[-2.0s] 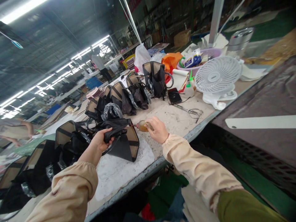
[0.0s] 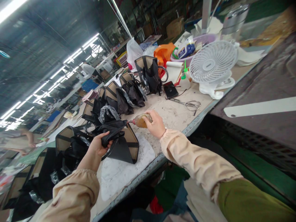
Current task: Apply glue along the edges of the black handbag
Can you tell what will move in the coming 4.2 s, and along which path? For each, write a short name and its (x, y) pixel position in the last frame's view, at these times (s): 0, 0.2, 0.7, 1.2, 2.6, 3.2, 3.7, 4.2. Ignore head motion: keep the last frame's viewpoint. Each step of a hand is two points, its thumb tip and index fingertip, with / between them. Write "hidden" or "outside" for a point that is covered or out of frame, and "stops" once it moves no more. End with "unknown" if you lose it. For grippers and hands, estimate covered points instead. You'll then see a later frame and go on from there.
black handbag: (120, 141) (120, 141) (120, 141) (120, 141) (120, 143) (120, 144) (109, 151) (114, 165)
amber glue bottle with red nozzle: (141, 121) (141, 121) (141, 123) (141, 121) (140, 123) (141, 125) (150, 123) (155, 122)
left hand: (110, 133)/(110, 134) (110, 133)/(110, 134) (110, 134)/(109, 135) (110, 134)/(110, 135) (110, 135)/(110, 136) (110, 136)/(110, 136) (99, 150)/(99, 150) (97, 191)/(93, 192)
right hand: (144, 118)/(144, 116) (144, 118)/(144, 116) (143, 118)/(143, 116) (144, 118)/(143, 115) (143, 120)/(142, 117) (142, 121)/(141, 118) (151, 114)/(151, 112) (156, 115)/(151, 116)

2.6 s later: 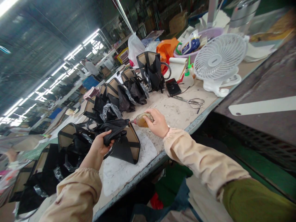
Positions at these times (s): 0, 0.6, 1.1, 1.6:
black handbag: (122, 140) (122, 141) (111, 148) (116, 162)
amber glue bottle with red nozzle: (143, 120) (144, 122) (153, 120) (158, 120)
left hand: (112, 132)/(112, 133) (112, 133)/(112, 133) (101, 147)/(101, 146) (100, 187)/(95, 187)
right hand: (145, 117)/(144, 114) (145, 118)/(144, 115) (154, 111)/(154, 109) (159, 112)/(154, 113)

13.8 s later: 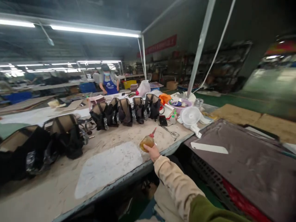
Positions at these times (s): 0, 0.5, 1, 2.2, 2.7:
black handbag: hidden hidden (112, 167) (112, 173) (115, 172)
amber glue bottle with red nozzle: (147, 143) (165, 130) (163, 134) stops
right hand: (143, 145)/(145, 141) (161, 133)/(166, 131) (167, 138)/(175, 133) (134, 169)/(132, 166) (137, 162)/(136, 162)

